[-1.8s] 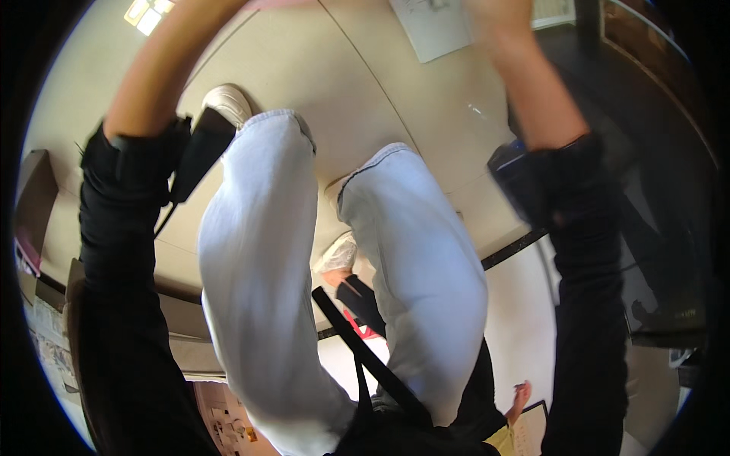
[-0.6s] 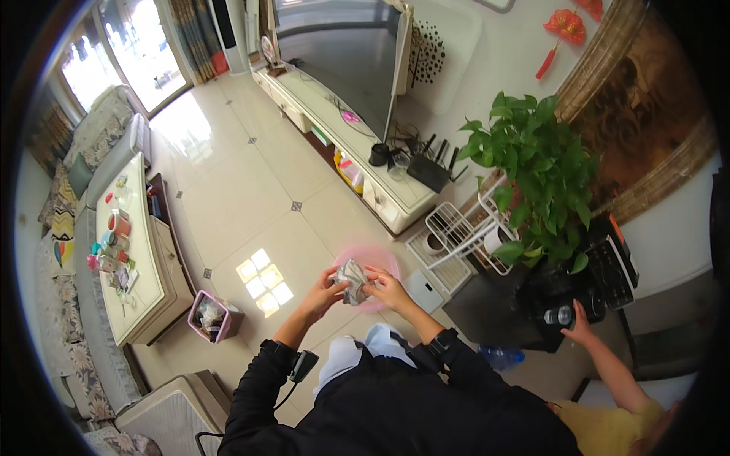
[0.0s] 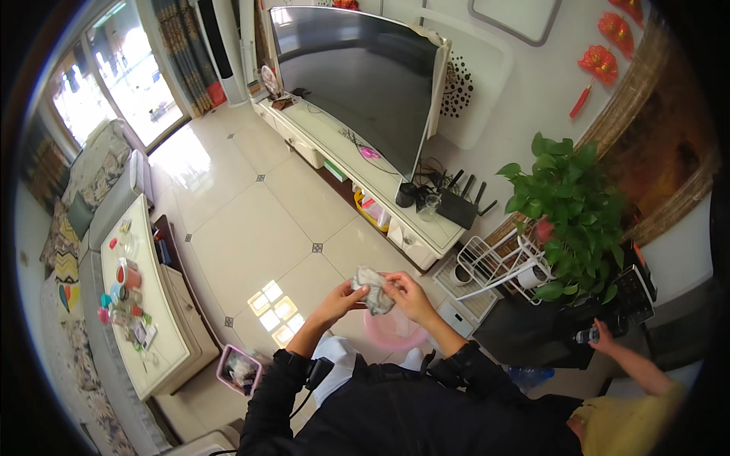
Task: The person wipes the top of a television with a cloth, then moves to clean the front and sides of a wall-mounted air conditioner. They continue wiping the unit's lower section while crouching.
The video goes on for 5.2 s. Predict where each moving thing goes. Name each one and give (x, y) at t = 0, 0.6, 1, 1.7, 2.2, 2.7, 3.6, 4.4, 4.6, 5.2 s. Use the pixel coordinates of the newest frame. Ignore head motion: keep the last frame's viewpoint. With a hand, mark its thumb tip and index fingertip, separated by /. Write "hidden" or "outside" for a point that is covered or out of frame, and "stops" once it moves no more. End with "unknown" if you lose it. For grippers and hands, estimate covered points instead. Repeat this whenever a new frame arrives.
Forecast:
light grey cleaning cloth: (373, 290) (319, 217) (359, 137) (399, 101) (412, 82) (431, 30) (413, 21) (358, 8) (350, 7) (332, 6)
cream fabric TV cover: (433, 39) (433, 39) (433, 39) (433, 39) (451, 43) (445, 29) stops
left hand: (363, 285)/(368, 282) (308, 202)/(311, 198) (346, 145)/(358, 136) (409, 24)/(418, 17) (427, 30)/(433, 30) (437, 22)/(439, 24) (406, 6)/(409, 11) (327, 15)/(331, 17) (306, 18)/(309, 19) (296, 23)/(299, 23)
right hand: (384, 287)/(385, 282) (333, 231)/(338, 219) (371, 143)/(350, 140) (408, 89)/(399, 92) (411, 78)/(430, 77) (437, 39)/(432, 25) (423, 26)/(417, 16) (363, 9)/(362, 3) (356, 5)/outside (337, 4)/outside

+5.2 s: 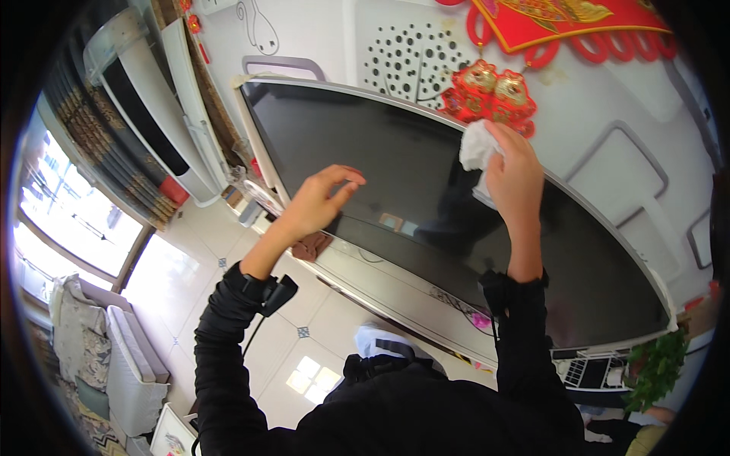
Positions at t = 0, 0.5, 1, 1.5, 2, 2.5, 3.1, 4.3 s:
light grey cleaning cloth: (478, 152) (410, 121) (285, 94) (316, 100) (457, 152) (463, 138) (282, 83) (475, 145)
left hand: (353, 186)/(360, 181) (260, 109)/(261, 96) (246, 95)/(251, 75) (253, 96)/(250, 78) (251, 93)/(248, 76) (252, 94)/(247, 77) (257, 97)/(250, 76) (356, 101)/(363, 78)
right hand: (500, 153)/(491, 125) (435, 125)/(421, 96) (298, 92)/(290, 74) (335, 103)/(320, 85) (475, 146)/(478, 112) (483, 143)/(477, 118) (282, 83)/(288, 76) (487, 134)/(494, 127)

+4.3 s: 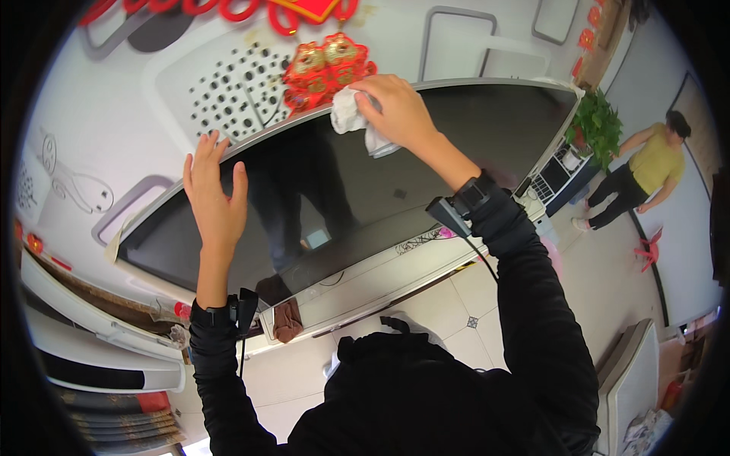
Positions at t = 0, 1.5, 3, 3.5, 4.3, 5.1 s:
light grey cleaning cloth: (355, 116) (463, 96) (241, 172) (161, 214) (146, 218) (270, 155)
left hand: (236, 167)/(226, 142) (337, 121)/(335, 96) (123, 243)/(122, 232) (131, 244)/(124, 231) (138, 245)/(124, 232) (152, 224)/(136, 202)
right hand: (358, 100)/(357, 91) (464, 95)/(467, 78) (235, 155)/(231, 144) (144, 197)/(148, 182) (135, 212)/(138, 195) (251, 139)/(259, 130)

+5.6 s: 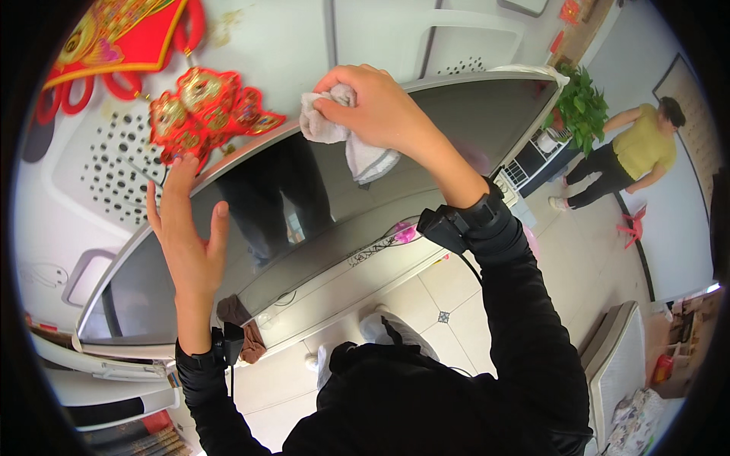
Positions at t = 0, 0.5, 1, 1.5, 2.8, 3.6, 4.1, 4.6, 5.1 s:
light grey cleaning cloth: (340, 128) (436, 99) (507, 88) (513, 88) outside outside outside (94, 395) hidden
left hand: (217, 202)/(195, 161) (313, 153)/(307, 108) (423, 111)/(417, 76) (436, 110)/(433, 75) outside outside outside (105, 423)/(103, 418) (63, 371)/(63, 366)
right hand: (317, 106)/(322, 98) (423, 77)/(422, 68) (501, 70)/(497, 62) (511, 74)/(508, 65) outside (161, 440)/(160, 436) (143, 442)/(151, 442) (91, 394)/(90, 384) unknown

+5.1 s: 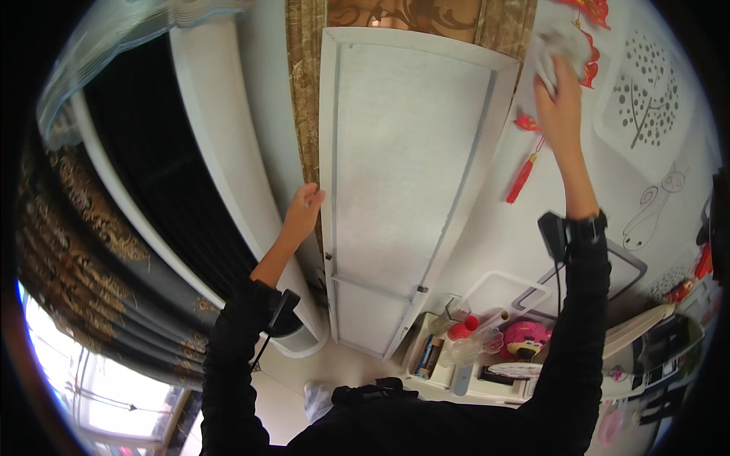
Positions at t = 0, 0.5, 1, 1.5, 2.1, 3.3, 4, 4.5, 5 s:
light grey cleaning cloth: (559, 54) (490, 40) (372, 23) (378, 88) (412, 191) (494, 95) (439, 248) (413, 333) (163, 138)
left hand: (324, 192)/(315, 186) (335, 169)/(333, 164) (338, 167)/(336, 165) (339, 166)/(336, 165) (336, 165)/(332, 164) (386, 192)/(375, 161) (388, 224)/(385, 202) (273, 264)/(271, 247) (166, 240)/(145, 224)
right hand: (538, 80)/(544, 54) (490, 59)/(487, 37) (369, 38)/(374, 21) (372, 120)/(347, 99) (419, 206)/(418, 204) (499, 116)/(490, 90) (440, 268)/(437, 256) (423, 311)/(417, 305) (178, 164)/(159, 133)

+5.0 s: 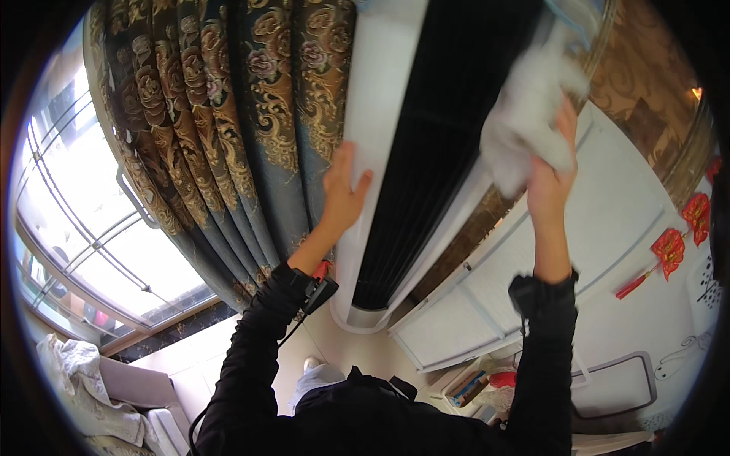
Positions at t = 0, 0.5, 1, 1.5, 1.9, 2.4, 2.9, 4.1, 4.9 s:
light grey cleaning cloth: (528, 117) (339, 175) (359, 23) (352, 208) (380, 44) (350, 198) (304, 251) (349, 201) (344, 220)
left hand: (371, 176)/(351, 144) (316, 202)/(312, 188) (314, 179)/(314, 168) (302, 209)/(303, 200) (318, 205)/(320, 198) (334, 235)/(335, 230) (294, 236)/(302, 233) (346, 188)/(349, 184) (338, 204)/(347, 205)
right hand: (524, 148)/(529, 111) (335, 184)/(331, 163) (368, 33)/(367, 19) (350, 224)/(347, 208) (409, 76)/(373, 43) (359, 224)/(345, 200) (308, 242)/(299, 233) (375, 143)/(358, 117) (429, 175)/(455, 141)

